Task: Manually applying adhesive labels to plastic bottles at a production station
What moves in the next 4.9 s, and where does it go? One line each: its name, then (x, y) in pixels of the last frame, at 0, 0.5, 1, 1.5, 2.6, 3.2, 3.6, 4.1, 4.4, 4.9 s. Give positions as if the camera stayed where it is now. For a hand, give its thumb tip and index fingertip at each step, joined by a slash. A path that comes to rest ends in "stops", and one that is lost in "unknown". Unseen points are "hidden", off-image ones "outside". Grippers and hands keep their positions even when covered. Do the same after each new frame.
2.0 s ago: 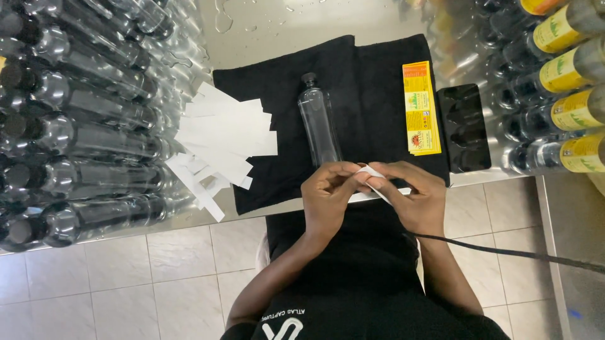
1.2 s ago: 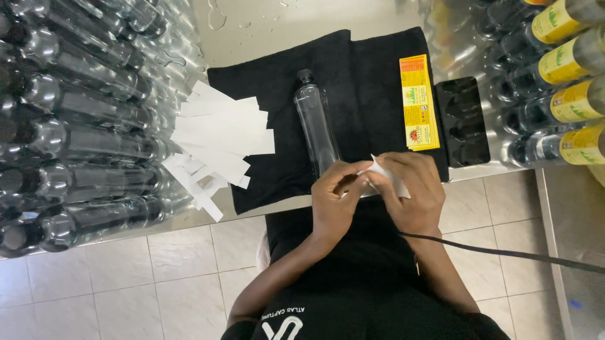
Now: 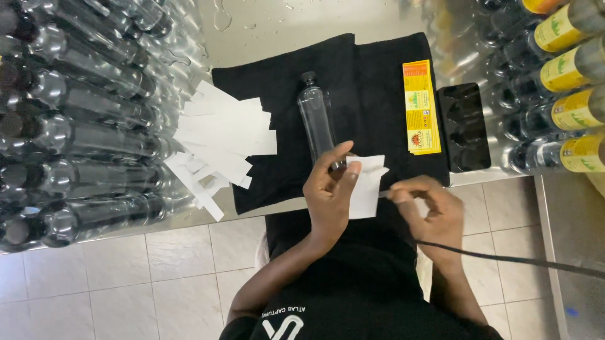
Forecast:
clear plastic bottle with black cap: (319, 125) (319, 125) (319, 125) (319, 125) (316, 129) (359, 117) (354, 117) (339, 123) (333, 126) (331, 127)
yellow adhesive label: (365, 187) (364, 184) (367, 186) (334, 161) (274, 176) (294, 160) (289, 160) (274, 161) (278, 159) (324, 147)
white label backing strip: (365, 187) (366, 182) (369, 183) (338, 169) (214, 110) stops
left hand: (355, 171)/(352, 151) (367, 180)/(361, 162) (367, 210)/(374, 177) (279, 156)/(294, 151) (257, 162)/(254, 150) (270, 154)/(258, 140) (265, 154)/(253, 144) (249, 153)/(241, 144) (253, 153)/(244, 147) (299, 150)/(296, 140)
right hand: (396, 189)/(393, 187) (399, 179)/(395, 175) (376, 194)/(369, 194) (385, 177)/(380, 175) (325, 204)/(312, 168) (354, 160)/(374, 119) (348, 155)/(369, 105) (334, 158)/(349, 122) (328, 171)/(339, 131) (342, 170)/(357, 140)

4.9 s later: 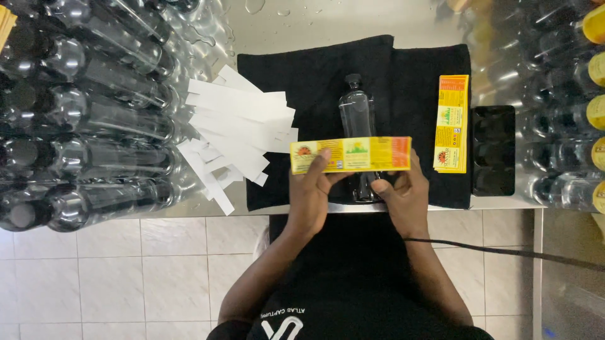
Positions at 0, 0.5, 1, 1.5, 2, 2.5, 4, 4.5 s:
yellow adhesive label: (351, 155) (365, 145) (369, 133) (369, 131) (372, 130) (372, 130) (371, 129) (368, 126)
left hand: (326, 156)/(322, 143) (345, 143)/(335, 131) (346, 130)/(338, 120) (347, 129)/(339, 120) (348, 128)/(340, 119) (348, 129)/(340, 120) (351, 127)/(341, 121) (354, 126)/(341, 110)
right hand: (368, 182)/(386, 151) (378, 137)/(387, 135) (381, 126)/(390, 124) (385, 123)/(393, 126) (389, 126)/(396, 128) (389, 125)/(396, 128) (384, 125)/(395, 127) (379, 129)/(389, 128)

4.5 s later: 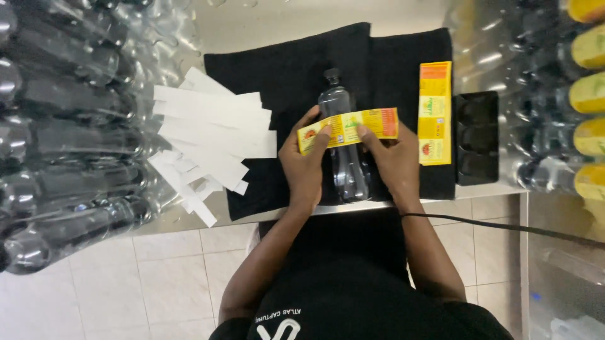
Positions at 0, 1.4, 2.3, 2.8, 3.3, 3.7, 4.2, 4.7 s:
clear plastic bottle with black cap: (342, 135) (355, 172) (343, 188) (336, 192) (338, 191) (341, 189) (348, 190) (348, 189)
yellow adhesive label: (347, 128) (364, 200) (351, 206) (362, 206) (365, 204) (367, 204) (375, 205) (376, 205)
left hand: (332, 131)/(318, 113) (332, 215)/(331, 166) (349, 181)/(331, 174) (347, 186)/(339, 179) (344, 181)/(342, 175) (341, 176)/(342, 169) (343, 179)/(339, 173) (348, 184)/(333, 175)
right hand: (359, 131)/(369, 127) (330, 193)/(360, 167) (504, 180)/(521, 165) (512, 175)/(519, 165) (521, 181)/(518, 173) (503, 168)/(511, 154) (520, 163)/(517, 146) (532, 175)/(526, 151)

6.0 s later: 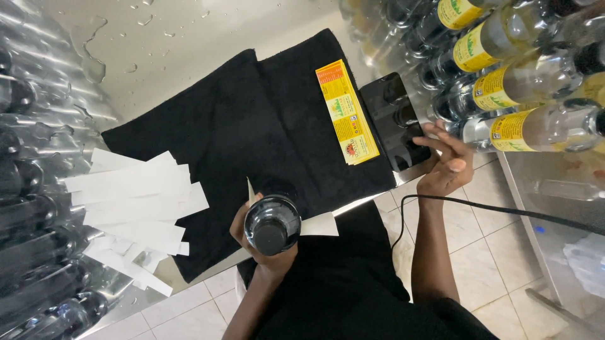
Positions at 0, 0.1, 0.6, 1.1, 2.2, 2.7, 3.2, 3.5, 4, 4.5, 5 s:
clear plastic bottle with black cap: (273, 219) (274, 219) (274, 220) (274, 220) (275, 220) (275, 220) (277, 220) (276, 219) (277, 219) (283, 210) (270, 169)
yellow adhesive label: (302, 227) (303, 227) (304, 227) (305, 227) (305, 227) (305, 227) (306, 227) (306, 227) (307, 227) (313, 223) (282, 186)
left hand: (272, 205)/(254, 214) (270, 206)/(254, 215) (268, 209)/(257, 211) (271, 210)/(255, 214) (276, 211)/(251, 218) (278, 210)/(252, 216) (279, 211)/(251, 216) (276, 208)/(254, 215) (277, 207)/(255, 215) (295, 208)/(237, 193) (293, 225)/(190, 211)
right hand: (463, 169)/(440, 135) (456, 168)/(435, 134) (440, 164)/(427, 129) (450, 164)/(430, 130) (441, 159)/(430, 122) (460, 162)/(440, 129) (469, 171)/(445, 135) (462, 170)/(440, 132) (451, 167)/(432, 130) (416, 172)/(406, 149) (288, 228)/(292, 173)

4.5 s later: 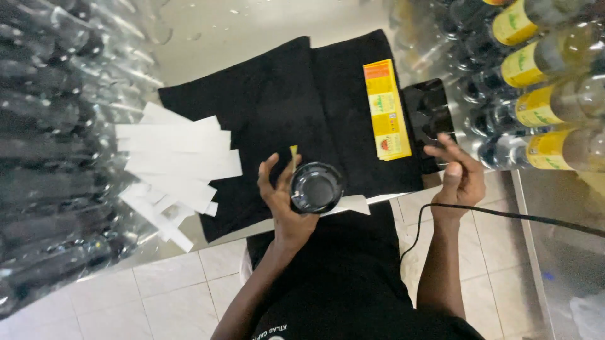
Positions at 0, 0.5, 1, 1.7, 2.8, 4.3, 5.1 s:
clear plastic bottle with black cap: (316, 187) (313, 144) (328, 141) (294, 186) (281, 188) (283, 186) (287, 179)
yellow adhesive label: (342, 204) (321, 162) (319, 171) (301, 197) (295, 193) (294, 196) (298, 186)
left hand: (326, 188)/(278, 162) (327, 198)/(235, 167) (314, 249)/(284, 207) (235, 220)/(270, 160) (240, 207)/(240, 141) (294, 208)/(270, 144) (319, 193)/(285, 149)
right hand: (452, 169)/(444, 149) (314, 207)/(328, 155) (311, 207)/(321, 170) (310, 197)/(331, 172) (296, 224)/(310, 182) (300, 219)/(320, 183) (313, 202)/(331, 178)

